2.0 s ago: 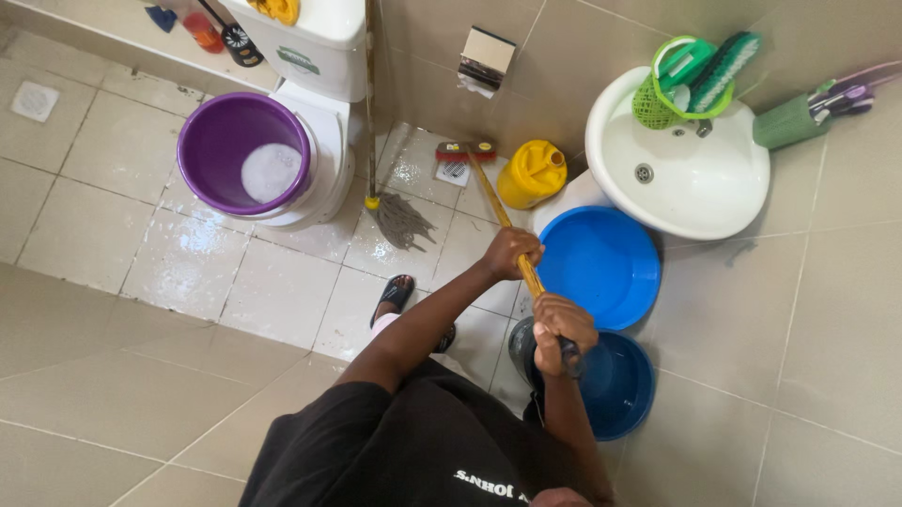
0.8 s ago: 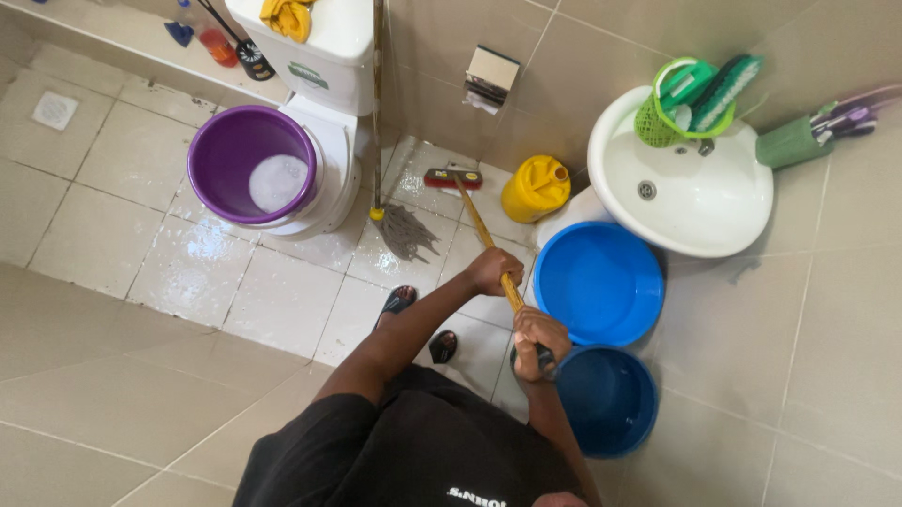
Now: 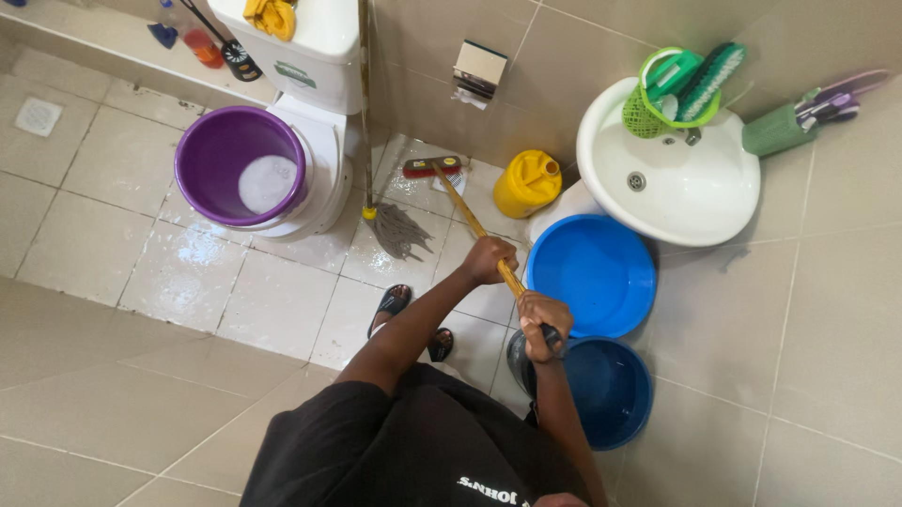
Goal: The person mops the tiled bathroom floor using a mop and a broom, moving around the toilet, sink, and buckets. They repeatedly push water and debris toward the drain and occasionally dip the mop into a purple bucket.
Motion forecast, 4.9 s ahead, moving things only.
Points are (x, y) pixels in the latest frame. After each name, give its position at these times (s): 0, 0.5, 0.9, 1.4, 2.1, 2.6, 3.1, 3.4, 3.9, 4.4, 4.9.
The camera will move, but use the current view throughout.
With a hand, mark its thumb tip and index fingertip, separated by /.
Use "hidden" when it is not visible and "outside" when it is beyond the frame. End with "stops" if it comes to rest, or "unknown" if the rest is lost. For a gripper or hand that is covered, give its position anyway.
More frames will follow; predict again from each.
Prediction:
red scrub broom with wooden handle: (476, 227) (474, 223) (476, 236) (478, 238) (481, 248) (479, 224) (473, 224) (469, 212) (496, 260) (493, 271) (489, 277)
left hand: (515, 260)/(504, 261) (508, 256)/(495, 257) (512, 270)/(500, 271) (510, 275)/(496, 274) (513, 280)/(500, 280) (509, 255)/(496, 257) (508, 264)/(495, 264) (508, 249)/(494, 251) (515, 301)/(519, 296) (504, 319)/(503, 313) (522, 333)/(509, 324)
right hand: (525, 320)/(539, 328) (514, 318)/(527, 324) (523, 343)/(539, 347) (525, 340)/(533, 345) (532, 351)/(543, 356) (523, 321)/(534, 326) (520, 324)/(531, 329) (531, 324)/(537, 334) (595, 355)/(573, 343) (542, 409)/(543, 376) (531, 398)/(526, 378)

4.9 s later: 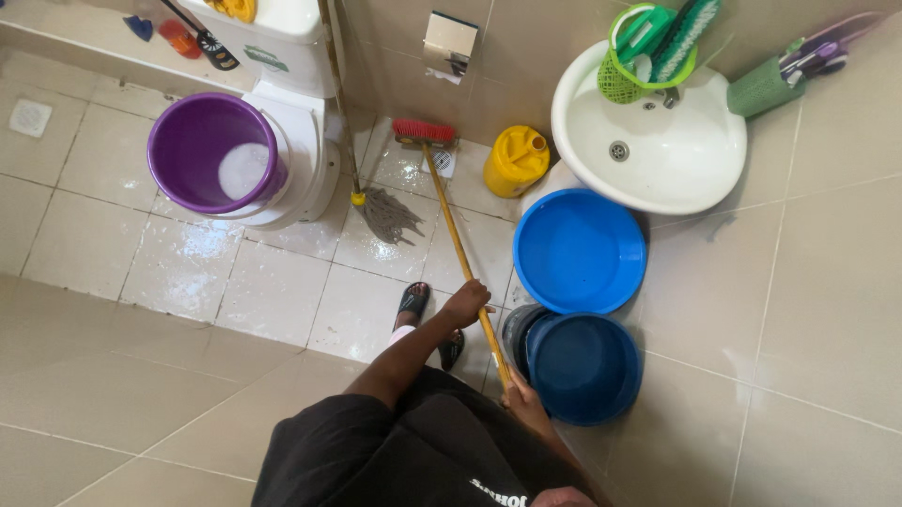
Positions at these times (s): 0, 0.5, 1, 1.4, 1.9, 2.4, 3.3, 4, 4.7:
right hand: (505, 375)/(502, 356) (519, 370)/(508, 357) (518, 369)/(510, 355) (521, 368)/(512, 355) (520, 368)/(511, 353) (513, 369)/(507, 354) (517, 358)/(508, 345) (525, 371)/(517, 354) (526, 362)/(517, 348)

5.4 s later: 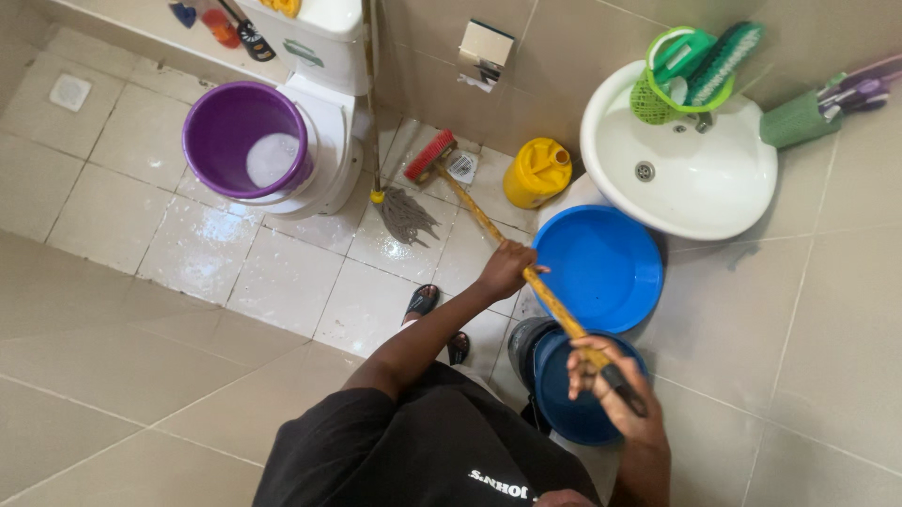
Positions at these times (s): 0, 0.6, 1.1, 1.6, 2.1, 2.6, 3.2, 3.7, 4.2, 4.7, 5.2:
red scrub broom with wooden handle: (499, 238) (497, 190) (487, 185) (483, 154) (487, 171) (487, 180) (424, 145) (451, 160) (477, 192) (486, 207) (485, 184)
left hand: (547, 273)/(531, 268) (274, 128)/(281, 144) (256, 126)/(264, 135) (330, 115)/(327, 116) (454, 59)/(466, 61) (473, 76)/(478, 78) (470, 235)/(459, 222) (493, 220)/(474, 221) (506, 252)/(494, 245) (524, 265)/(510, 261) (528, 243)/(516, 238)
right hand: (630, 362)/(576, 337) (591, 190)/(584, 196) (592, 209)/(575, 212) (545, 157)/(537, 168) (523, 176)/(517, 185) (521, 191)/(515, 198) (416, 216)/(438, 234) (475, 259)/(475, 287) (498, 290)/(501, 311) (542, 312)/(539, 337) (535, 264)/(539, 293)

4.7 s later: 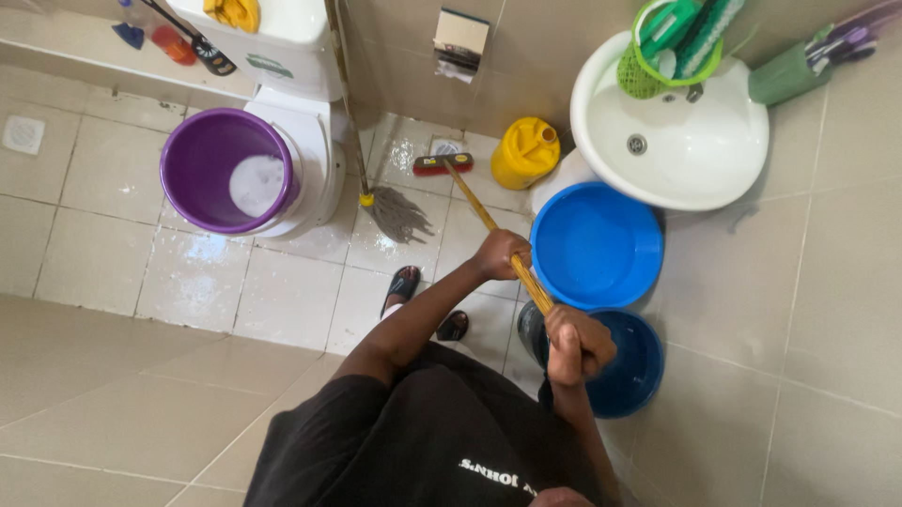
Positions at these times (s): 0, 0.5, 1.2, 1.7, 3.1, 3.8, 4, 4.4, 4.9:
red scrub broom with wooden handle: (489, 223) (485, 201) (405, 138) (428, 135) (494, 184) (493, 209) (493, 193) (488, 207) (494, 205)
left hand: (532, 267)/(518, 265) (533, 245)/(520, 242) (464, 176)/(453, 176) (486, 183)/(476, 182) (530, 228)/(517, 225) (529, 245)/(517, 243) (527, 227)/(513, 225) (521, 245)/(510, 242) (528, 242)/(520, 238)
right hand: (569, 335)/(569, 358) (558, 294)/(565, 319) (474, 195)/(482, 203) (505, 204)/(520, 218) (580, 306)/(586, 318) (573, 308)/(577, 327) (570, 311)/(575, 325) (571, 306)/(575, 323) (581, 299)/(584, 316)

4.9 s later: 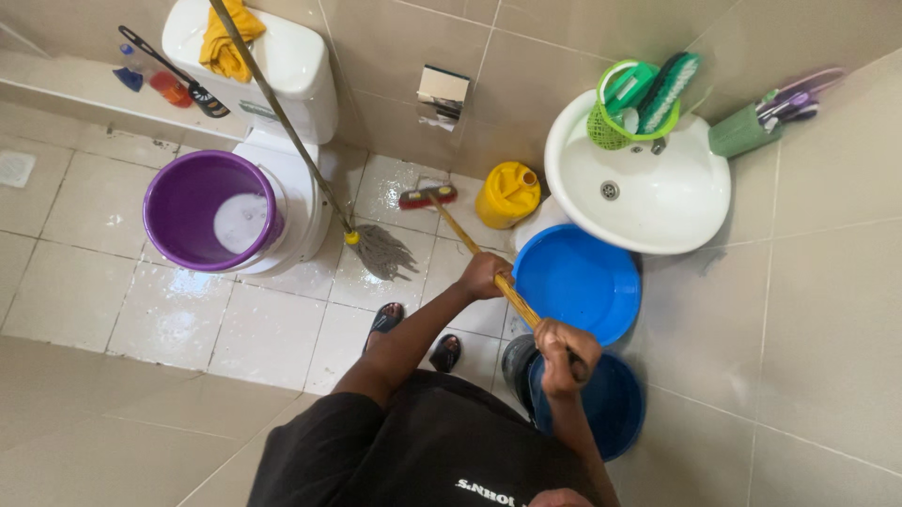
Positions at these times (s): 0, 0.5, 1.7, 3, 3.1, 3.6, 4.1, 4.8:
red scrub broom with wooden handle: (472, 246) (473, 240) (473, 251) (440, 237) (431, 260) (407, 257) (411, 227) (415, 233)
left hand: (509, 280)/(502, 277) (508, 273)/(495, 271) (512, 281)/(505, 277) (468, 269)/(454, 263) (461, 298)/(447, 294) (443, 298)/(428, 294) (448, 267)/(436, 263) (453, 271)/(440, 267)
right hand: (552, 340)/(555, 357) (542, 327)/(545, 351) (541, 323)/(547, 346) (438, 342)/(455, 348) (435, 374)/(456, 379) (406, 373)/(428, 377) (422, 345)/(442, 346) (415, 342)/(436, 344)

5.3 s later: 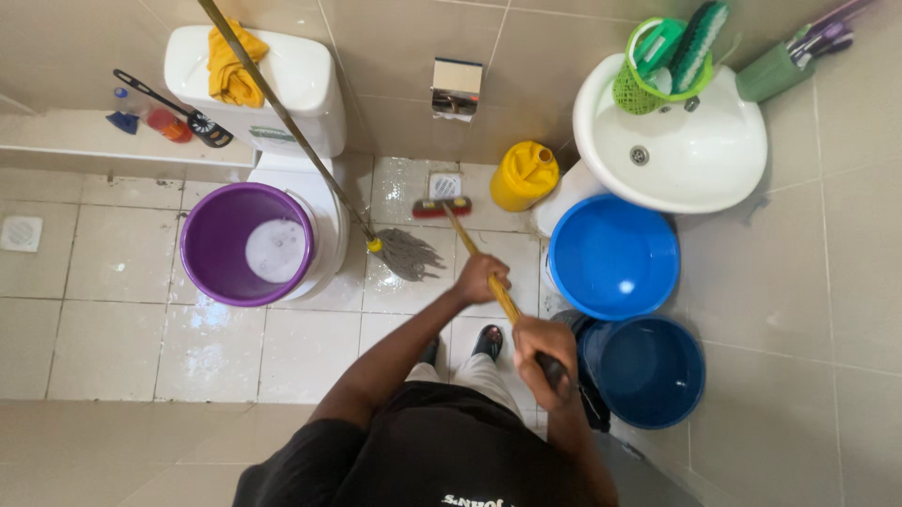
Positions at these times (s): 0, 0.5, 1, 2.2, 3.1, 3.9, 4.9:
red scrub broom with wooden handle: (472, 249) (485, 263) (497, 258) (480, 222) (432, 215) (435, 220) (499, 228)
left hand: (506, 284)/(489, 281) (519, 299)/(500, 292) (520, 294)/(504, 285) (506, 258)/(495, 253) (466, 245)/(454, 244) (472, 243)/(469, 240) (527, 258)/(517, 255)
right hand: (522, 365)/(540, 366) (542, 382)/(559, 383) (537, 384)/(557, 386) (550, 322)/(557, 328) (508, 307)/(519, 309) (523, 308)/(526, 313) (560, 329)/(560, 333)

